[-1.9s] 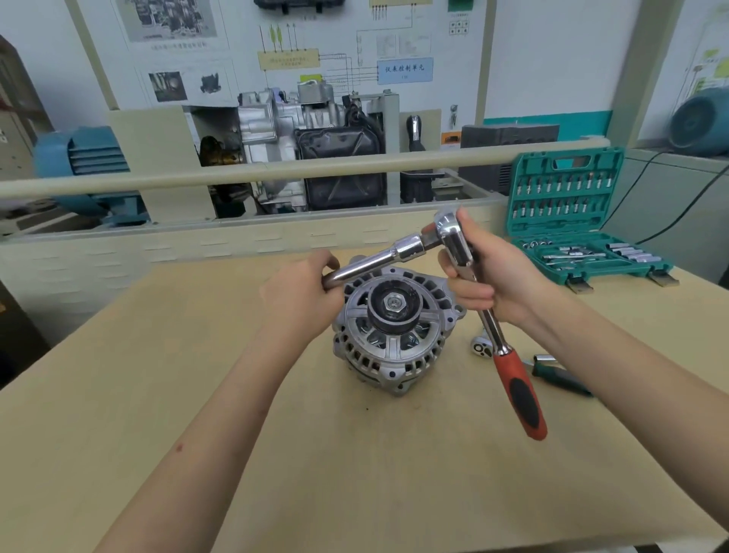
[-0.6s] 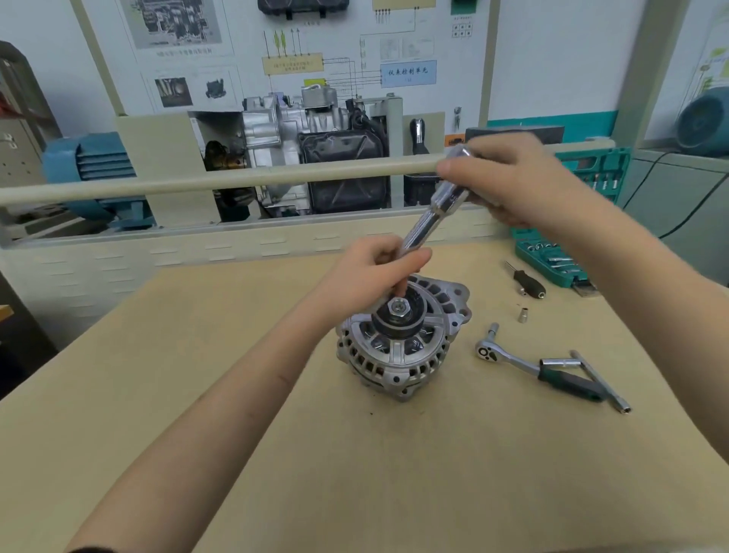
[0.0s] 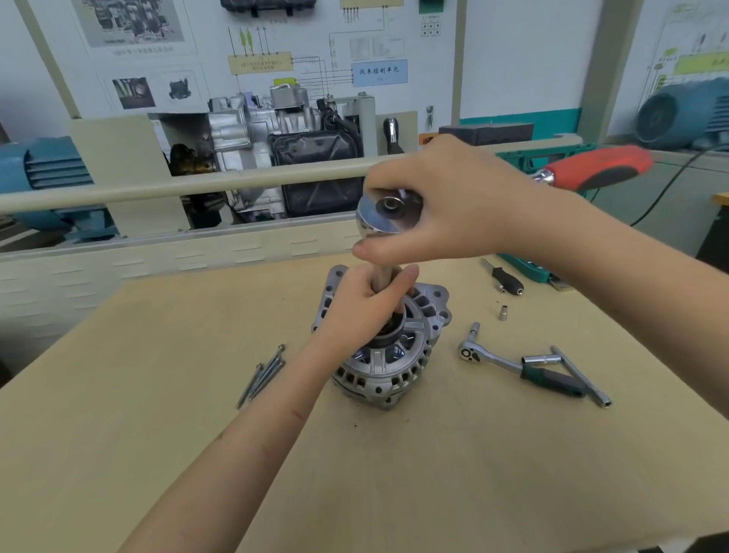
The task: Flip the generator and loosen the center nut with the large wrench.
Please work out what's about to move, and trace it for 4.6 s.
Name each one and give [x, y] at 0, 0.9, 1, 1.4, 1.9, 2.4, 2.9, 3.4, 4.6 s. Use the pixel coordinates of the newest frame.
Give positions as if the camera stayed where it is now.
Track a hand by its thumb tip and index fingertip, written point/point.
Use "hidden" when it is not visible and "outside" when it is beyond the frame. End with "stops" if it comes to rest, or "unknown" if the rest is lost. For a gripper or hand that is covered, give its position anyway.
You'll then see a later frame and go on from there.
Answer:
large red-handled ratchet wrench: [535, 179] [472, 152] [459, 142] [582, 243] [509, 173] [491, 148] [620, 245] [549, 239] [556, 315]
chrome extension bar with socket: [384, 274] [375, 288] [372, 289] [371, 275] [370, 260] [378, 289] [384, 270] [384, 264] [357, 239]
left hand: [410, 264]/[395, 301] [412, 263]/[385, 292] [415, 264]/[380, 290] [393, 262]/[377, 289] [381, 248]/[372, 266] [422, 266]/[389, 287] [406, 256]/[386, 292] [412, 241]/[400, 289] [382, 215]/[386, 261]
right hand: [349, 248]/[394, 219] [345, 258]/[379, 224] [342, 251]/[368, 223] [323, 238]/[397, 224] [325, 237]/[377, 217] [350, 253]/[323, 221] [331, 228]/[414, 211] [381, 182]/[385, 214] [547, 310]/[545, 307]

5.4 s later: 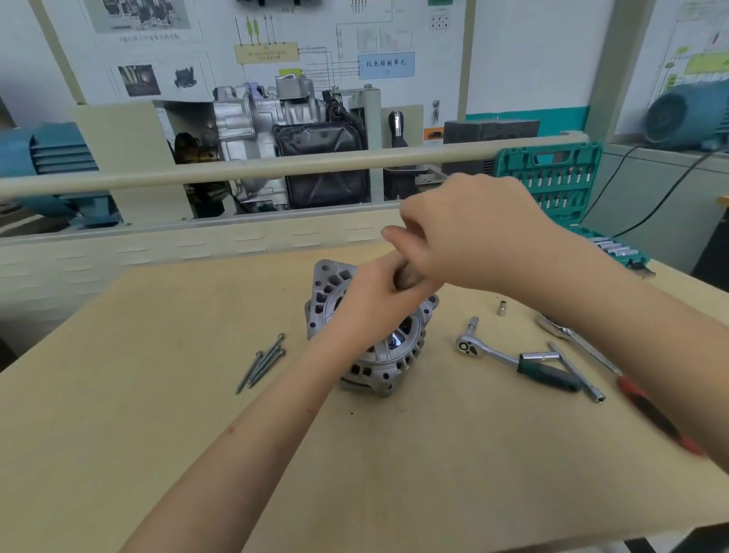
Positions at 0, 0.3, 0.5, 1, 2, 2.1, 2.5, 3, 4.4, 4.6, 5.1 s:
chrome extension bar with socket: [406, 275] [393, 271] [388, 273] [383, 265] [385, 266] [388, 264] stops
left hand: [433, 277]/[403, 292] [396, 332]/[390, 281] [402, 325]/[397, 277] [395, 313]/[391, 278] [403, 325]/[394, 271] [402, 325]/[393, 268] [402, 325]/[393, 268] [404, 325]/[395, 270] [404, 324]/[397, 271] [402, 325]/[395, 272] [400, 324]/[394, 277]
right hand: [373, 216]/[415, 226] [368, 245]/[394, 235] [366, 268]/[392, 246] [368, 255]/[372, 239] [368, 244]/[394, 230] [390, 251]/[375, 247] [397, 243]/[370, 249] [380, 250]/[364, 239] [377, 237]/[399, 223] [390, 230]/[411, 225] [394, 236]/[394, 229]

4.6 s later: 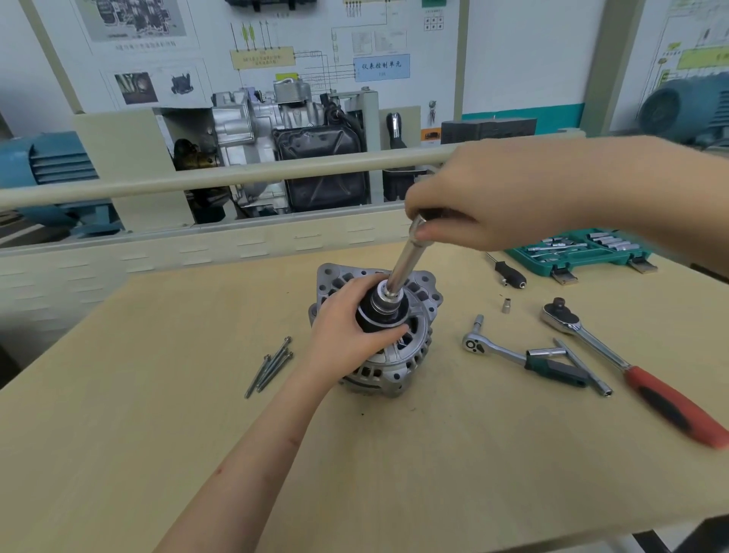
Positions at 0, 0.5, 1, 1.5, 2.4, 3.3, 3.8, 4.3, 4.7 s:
chrome extension bar with socket: [404, 262] [402, 262] [402, 262] [405, 261] [407, 253] [405, 245] [383, 252] [383, 260] [382, 262]
left hand: [411, 325]/[404, 272] [410, 324]/[403, 277] [409, 324]/[398, 279] [409, 323]/[397, 280] [411, 325]/[396, 281] [389, 312]/[393, 291] [395, 331]/[393, 282] stops
right hand: [401, 230]/[420, 225] [405, 236]/[404, 229] [413, 232]/[389, 230] [407, 246]/[393, 239] [421, 221]/[397, 219] [417, 206]/[401, 202] [378, 226]/[370, 212] [343, 223]/[414, 199] [374, 250]/[363, 238]

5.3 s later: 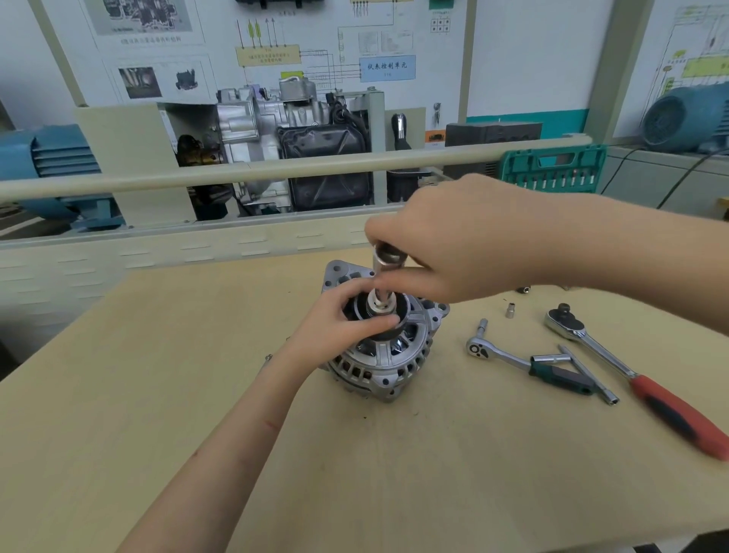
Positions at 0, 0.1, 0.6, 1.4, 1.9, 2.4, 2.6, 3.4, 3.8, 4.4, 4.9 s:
chrome extension bar with socket: [385, 279] [388, 272] [451, 301] [425, 358] [363, 343] [393, 360] [411, 361] [550, 312] [535, 313] [533, 320] [533, 320]
steel hex nut: hidden hidden hidden hidden [265, 363] [281, 384] [279, 384] [285, 383] stops
black pulley: [379, 315] [379, 314] [377, 313] [375, 315] [375, 315] [375, 315] [375, 315] [386, 308] [385, 308] [386, 293] [257, 332]
left hand: [397, 316]/[397, 292] [399, 315]/[397, 287] [401, 317]/[393, 286] [396, 317]/[403, 309] [263, 343]/[275, 359] [288, 381]/[288, 372] [291, 383]/[283, 373] [415, 323]/[380, 260] [407, 327]/[379, 266] [417, 312]/[384, 248] [295, 338]/[245, 283]
right hand: [359, 273]/[381, 248] [376, 243]/[372, 237] [491, 296]/[499, 297] [423, 396]/[427, 408] [377, 343]/[370, 330] [409, 364]/[401, 354] [427, 367]/[417, 360] [559, 314]/[561, 312] [546, 320]/[542, 313] [451, 292]/[449, 283] [423, 303]/[420, 284]

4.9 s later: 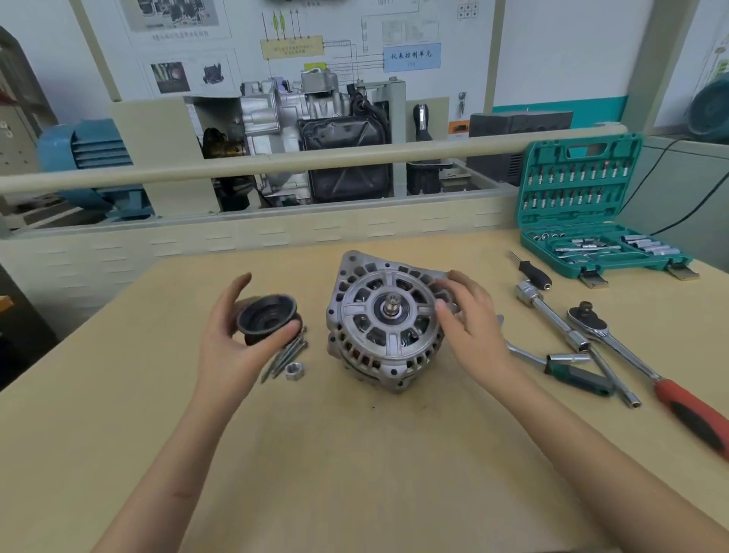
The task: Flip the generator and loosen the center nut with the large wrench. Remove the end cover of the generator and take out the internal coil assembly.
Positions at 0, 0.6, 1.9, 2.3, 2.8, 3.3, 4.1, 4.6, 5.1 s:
black pulley: [268, 318] [273, 384] [265, 385] stops
silver generator end cover with copper coil: [388, 316] [388, 316] [375, 290] [375, 288] [387, 232] [384, 221] [396, 373] [352, 401] [360, 406]
left hand: [305, 326]/[258, 271] [297, 397]/[275, 346] [333, 262]/[349, 270] [325, 263]/[353, 269] [328, 206]/[355, 207] [334, 199]/[361, 200] [349, 314]/[340, 318] [318, 351]/[347, 352] [338, 365]/[322, 342]
right hand: [434, 296]/[433, 277] [458, 310]/[451, 312] [408, 255]/[393, 262] [408, 258]/[393, 260] [438, 189]/[416, 191] [431, 175]/[425, 174] [412, 358]/[415, 335] [340, 359]/[349, 340] [363, 343]/[386, 388]

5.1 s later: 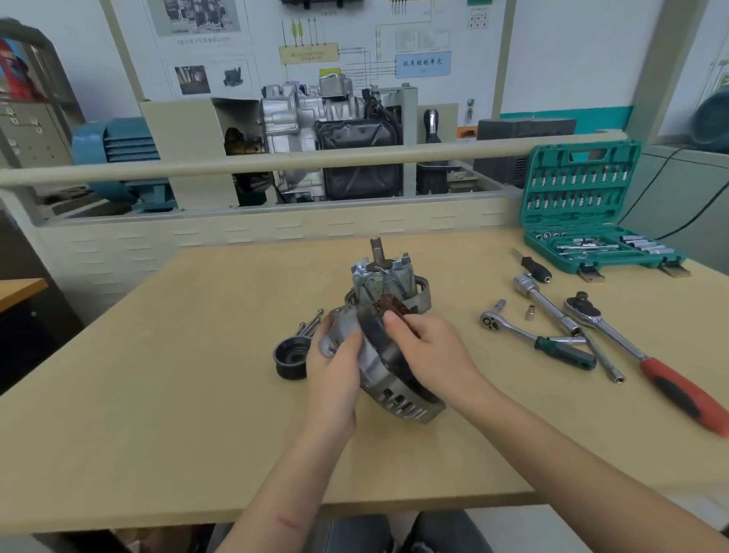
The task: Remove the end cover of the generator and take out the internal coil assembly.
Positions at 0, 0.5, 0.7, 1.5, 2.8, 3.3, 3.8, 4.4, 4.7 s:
silver generator end cover with copper coil: [379, 363] [375, 364] [374, 365] [371, 363] [395, 343] [403, 342] [404, 340] [418, 349] [413, 347]
left hand: [358, 332]/[343, 315] [350, 343]/[340, 313] [317, 317]/[344, 322] [365, 297]/[353, 319] [363, 279]/[373, 301] [364, 283]/[360, 329] [361, 281]/[350, 326] [426, 264]/[403, 292] [412, 264]/[396, 286]
right hand: [382, 310]/[401, 350] [363, 310]/[355, 344] [343, 340]/[371, 365] [366, 311]/[354, 294] [347, 364]/[355, 360] [356, 378]/[356, 372] [351, 368]/[356, 363] [408, 299]/[376, 298] [467, 303]/[407, 291]

